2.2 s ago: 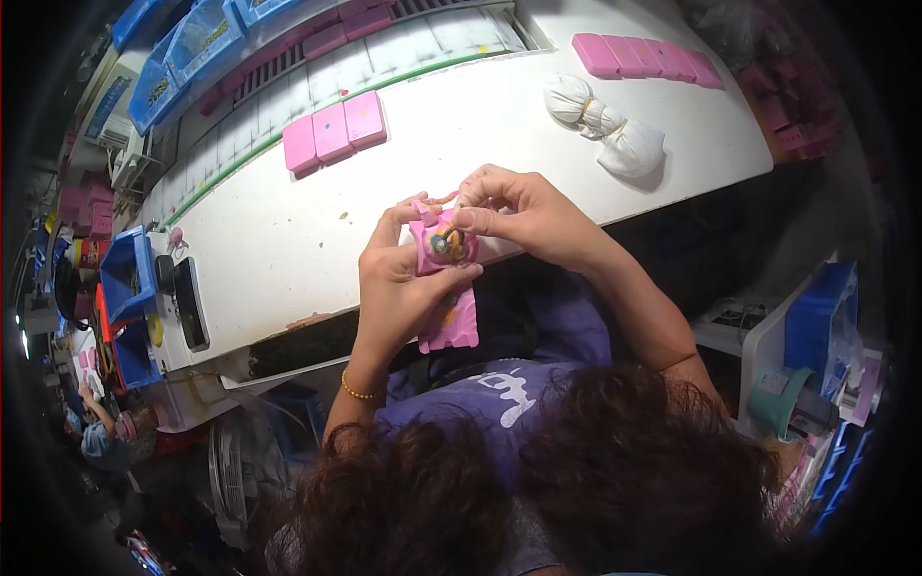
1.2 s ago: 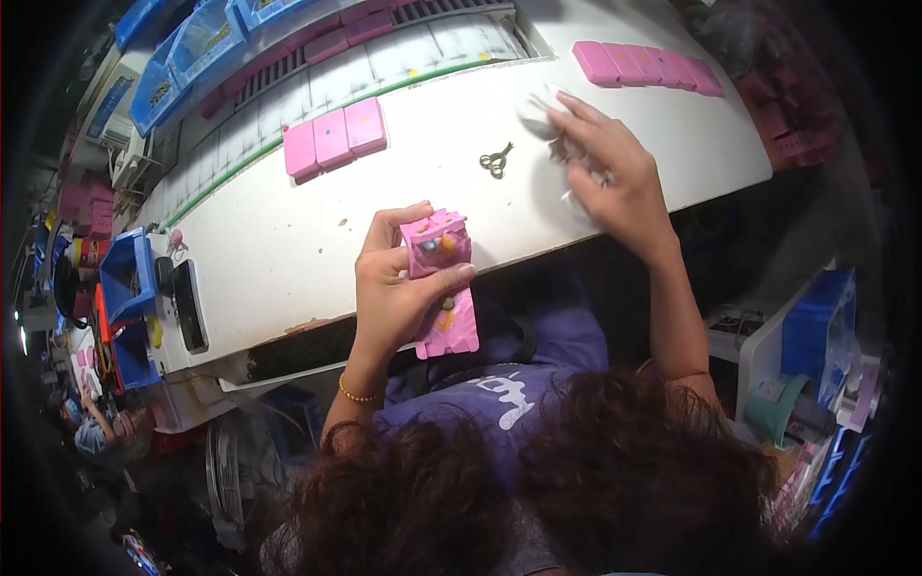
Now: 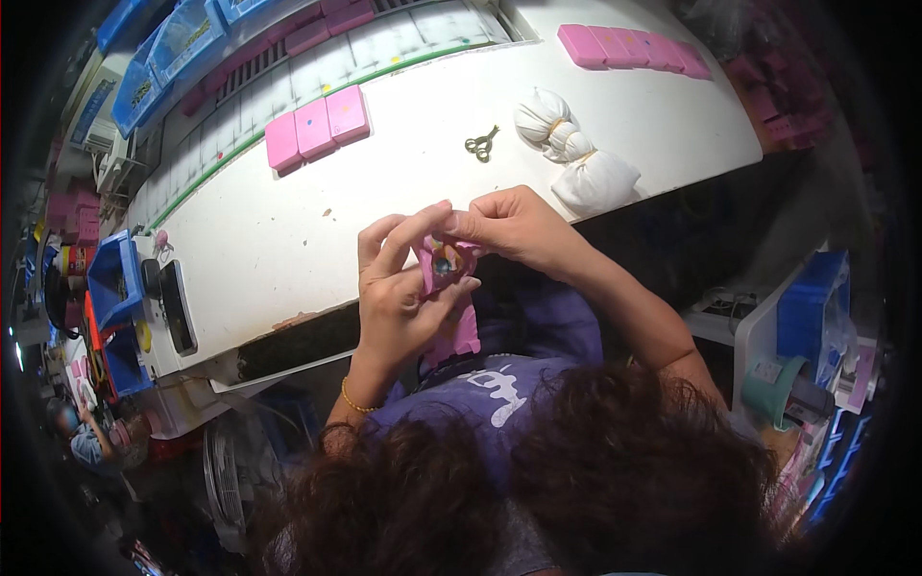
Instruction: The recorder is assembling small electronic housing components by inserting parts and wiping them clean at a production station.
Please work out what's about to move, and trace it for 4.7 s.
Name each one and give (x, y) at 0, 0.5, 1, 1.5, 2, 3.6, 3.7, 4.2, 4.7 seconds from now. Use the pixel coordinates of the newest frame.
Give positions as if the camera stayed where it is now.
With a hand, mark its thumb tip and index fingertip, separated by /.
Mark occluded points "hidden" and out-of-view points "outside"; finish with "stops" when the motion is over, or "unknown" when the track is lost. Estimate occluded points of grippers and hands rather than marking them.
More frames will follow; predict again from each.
pink rubber mold with multicolored cavity: (449, 288) (442, 283) (449, 300) (455, 290) (447, 232) (468, 258) (468, 258) (462, 237) (459, 242)
white tied cloth pouch: (573, 147) (557, 144) (467, 228) (462, 225) (455, 276) (594, 148) stops
left hand: (465, 289)/(460, 261) (463, 281)/(454, 257) (462, 271)/(454, 248) (456, 268)/(465, 243) (412, 201)/(454, 206) (472, 252)/(471, 231) (470, 251)/(468, 231) (447, 238)/(455, 222) (442, 238)/(455, 227)
right hand: (448, 219)/(450, 248) (544, 150)/(542, 115) (505, 265)/(457, 232) (504, 257)/(454, 249) (502, 311)/(449, 309) (462, 181)/(452, 196) (462, 182)/(451, 197) (473, 224)/(463, 220) (496, 214)/(493, 187)

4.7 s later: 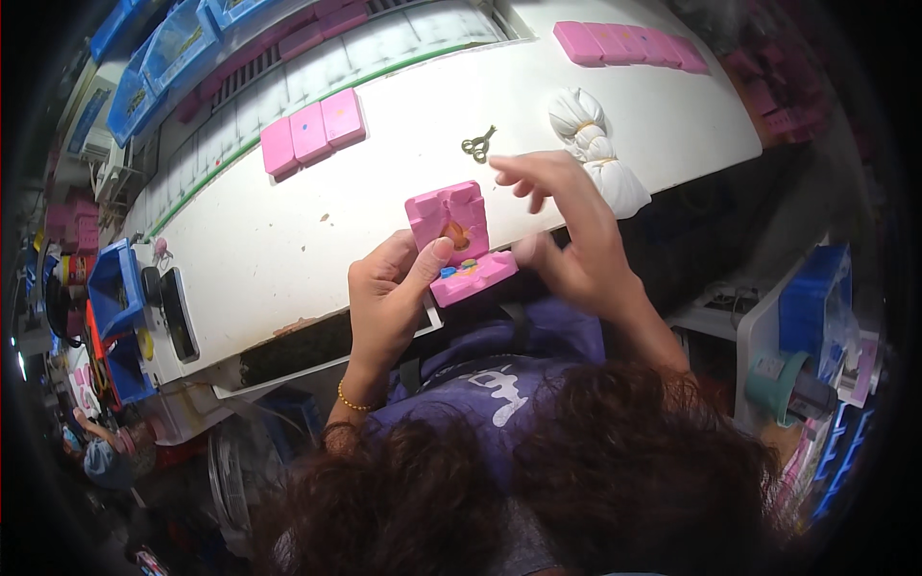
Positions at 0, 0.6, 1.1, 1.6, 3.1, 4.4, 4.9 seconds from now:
pink rubber mold with multicolored cavity: (458, 245) (450, 253) (442, 237) (437, 247) (215, 132) (145, 187) (145, 187)
olive green double-ring piece: (478, 145) (478, 145) (478, 145) (478, 145) (484, 130) (385, 190) (390, 196)
left hand: (441, 242)/(453, 230) (435, 239)/(452, 231) (452, 261)/(446, 234) (435, 255)/(430, 228) (232, 121)/(197, 133) (396, 197)/(420, 190) (408, 208)/(424, 199)
right hand: (495, 217)/(491, 190) (496, 283)/(490, 271) (480, 258)/(476, 204) (469, 260)/(463, 227) (511, 140)/(512, 140) (426, 220)/(428, 211) (430, 220)/(427, 228)

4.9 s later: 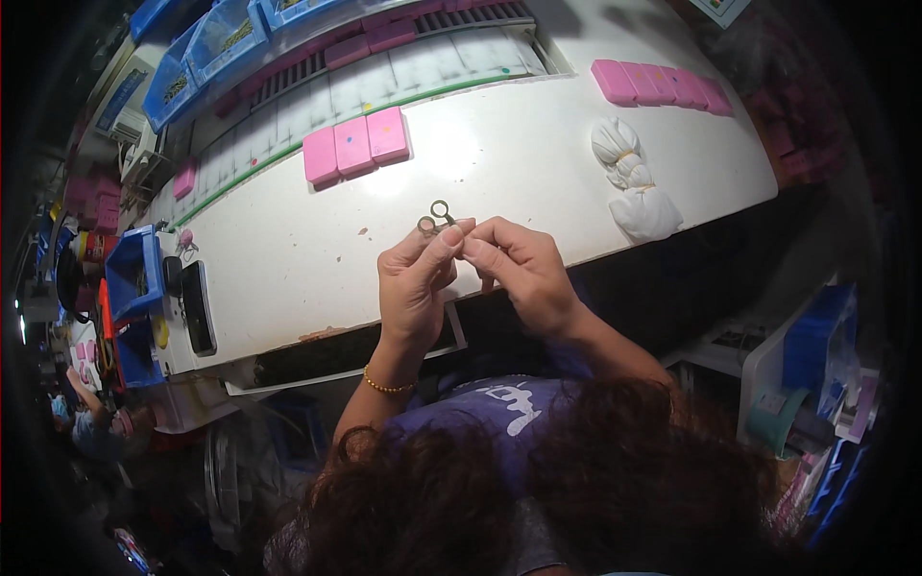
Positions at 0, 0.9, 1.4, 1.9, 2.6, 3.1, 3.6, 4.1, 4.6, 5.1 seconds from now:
olive green double-ring piece: (438, 219) (428, 215) (425, 215) (441, 205) (463, 199) (465, 195) (468, 178) (477, 138) hidden hidden
left hand: (450, 231)/(465, 223) (440, 224)/(455, 245) (439, 226)/(455, 242) (453, 221)/(460, 237) (480, 226)/(463, 239) (475, 214)/(455, 235) (479, 202)/(459, 221) (476, 166)/(465, 184) outside outside
right hand: (471, 245)/(467, 252) (435, 341)/(442, 335) (473, 293)/(483, 294) (557, 201)/(564, 213) (546, 209)/(557, 219) (546, 211)/(558, 225) (545, 209)/(557, 222) (539, 234)/(551, 246) (538, 233)/(553, 244) (544, 237)/(558, 248)

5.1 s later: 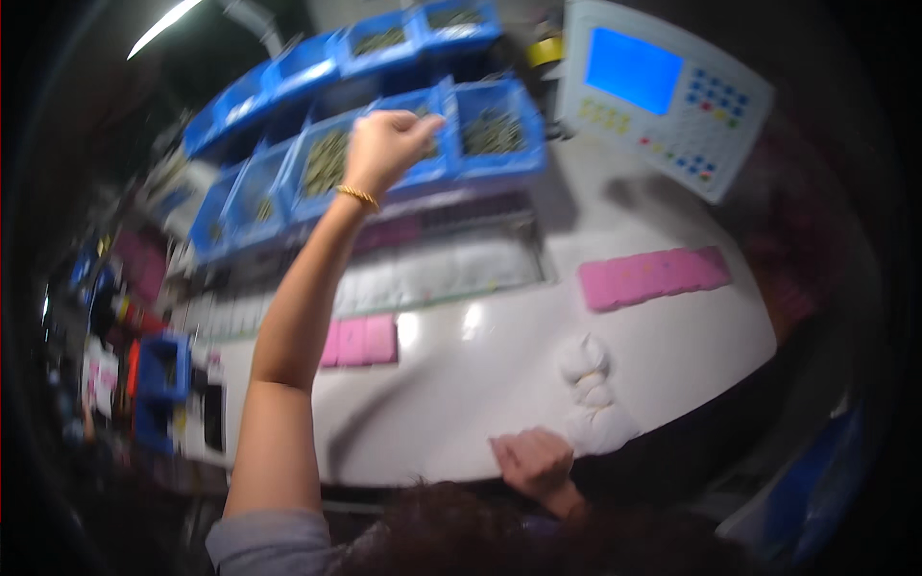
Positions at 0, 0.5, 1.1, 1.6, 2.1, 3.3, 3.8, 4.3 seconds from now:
pink rubber mold with blue cavity: (380, 340) (380, 340) (380, 340) (380, 340) (406, 358) (442, 440) stops
left hand: (456, 121)/(436, 140) (296, 275)/(284, 263) (301, 239)/(287, 218) (332, 238)/(319, 225) (415, 386)/(412, 334) (457, 450)/(446, 413) (454, 453)/(444, 409) (451, 456)/(441, 415)
right hand: (506, 440)/(517, 451) (511, 428)/(521, 438) (519, 431)/(522, 435) (517, 425)/(518, 428) (486, 427)/(494, 411) (447, 462)/(448, 426) (449, 459)/(446, 416) (433, 454)/(440, 427)

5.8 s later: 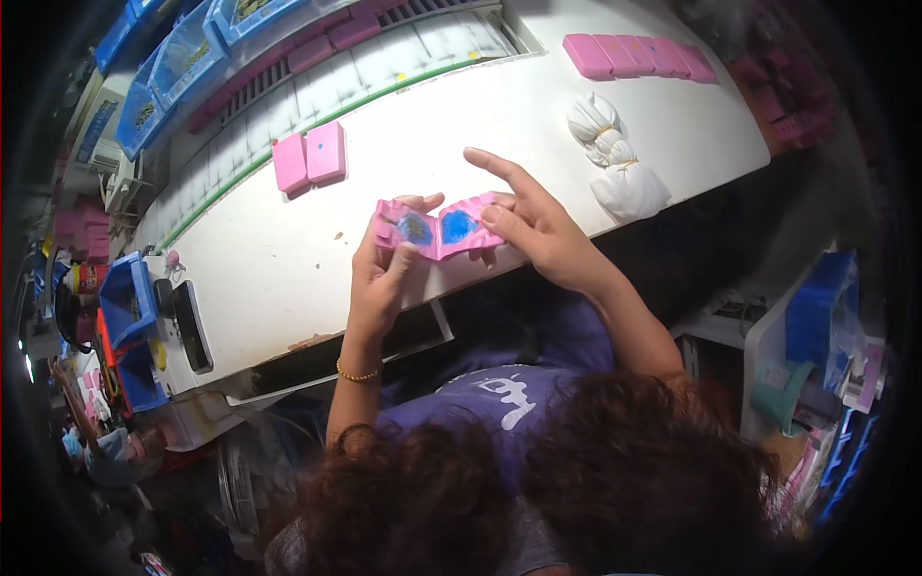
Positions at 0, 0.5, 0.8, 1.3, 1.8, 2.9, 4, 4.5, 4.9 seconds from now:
pink rubber mold with blue cavity: (436, 230) (406, 245) (400, 259) (424, 250) (428, 246) (429, 252) (445, 250) stops
olive green piece with stem: (413, 229) (391, 221) (389, 238) hidden hidden hidden (452, 222) (451, 222) (455, 230)
left hand: (412, 241)/(418, 199) (354, 199)/(422, 202) (351, 206)/(413, 217) (383, 205)/(428, 211) (377, 194)/(431, 207) (403, 204)/(445, 210) (452, 244)/(442, 220) (459, 244)/(455, 221) (460, 252)/(463, 226)
right hand: (483, 217)/(462, 161) (458, 285)/(454, 204) (662, 30)/(693, 14) outside (478, 159)/(466, 121) (438, 195)/(438, 204) (436, 181)/(439, 205) (463, 201)/(440, 197) (455, 207)/(453, 210)

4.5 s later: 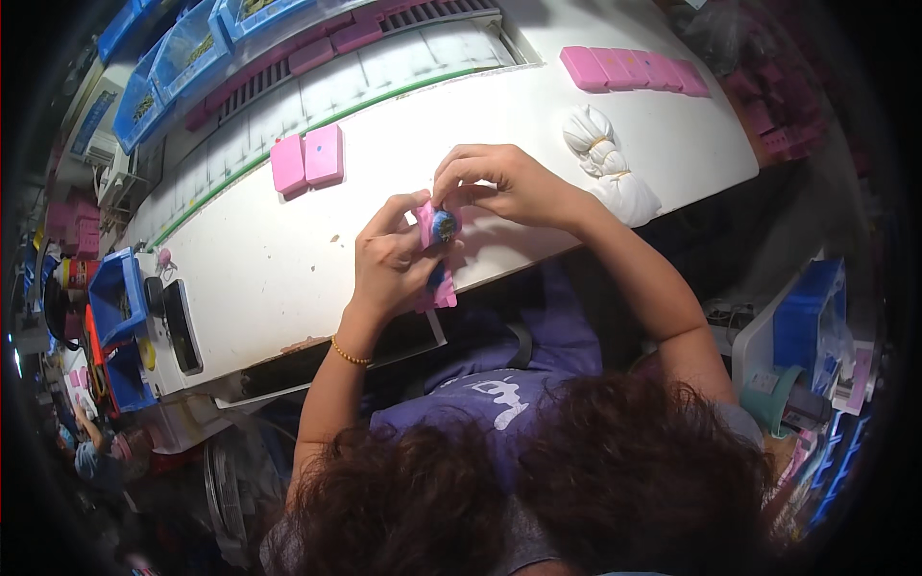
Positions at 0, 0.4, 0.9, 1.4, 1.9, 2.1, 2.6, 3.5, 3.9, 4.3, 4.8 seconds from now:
pink rubber mold with blue cavity: (439, 255) (439, 260) (439, 264) (436, 264) (434, 258) (427, 251) (404, 252) (405, 272) (406, 263) (437, 247) (451, 244)
white tied cloth pouch: (606, 163) (606, 163) (606, 163) (606, 163) (606, 163) (606, 163) (606, 163) (443, 225) (473, 293) (566, 146) (566, 146)
olive green piece with stem: (447, 226) (451, 234) (452, 236) (451, 236) (455, 204) (460, 143) stops
left hand: (453, 249)/(450, 226) (454, 256)/(458, 230) (457, 259)/(455, 235) (455, 262)/(454, 237) (455, 252)/(449, 237) (447, 245)/(439, 236) (361, 206)/(414, 212) (352, 217)/(414, 221) (354, 210)/(406, 206) (385, 222)/(437, 221) (439, 252)/(431, 224)
right hand: (458, 206)/(437, 202) (451, 212)/(448, 215) (454, 216)/(453, 221) (456, 215)/(453, 219) (461, 190)/(452, 194) (463, 131)/(464, 121) (418, 297)/(431, 321) (472, 266)/(424, 251) (524, 300)/(465, 276) (450, 248)/(441, 214) (458, 253)/(454, 229)

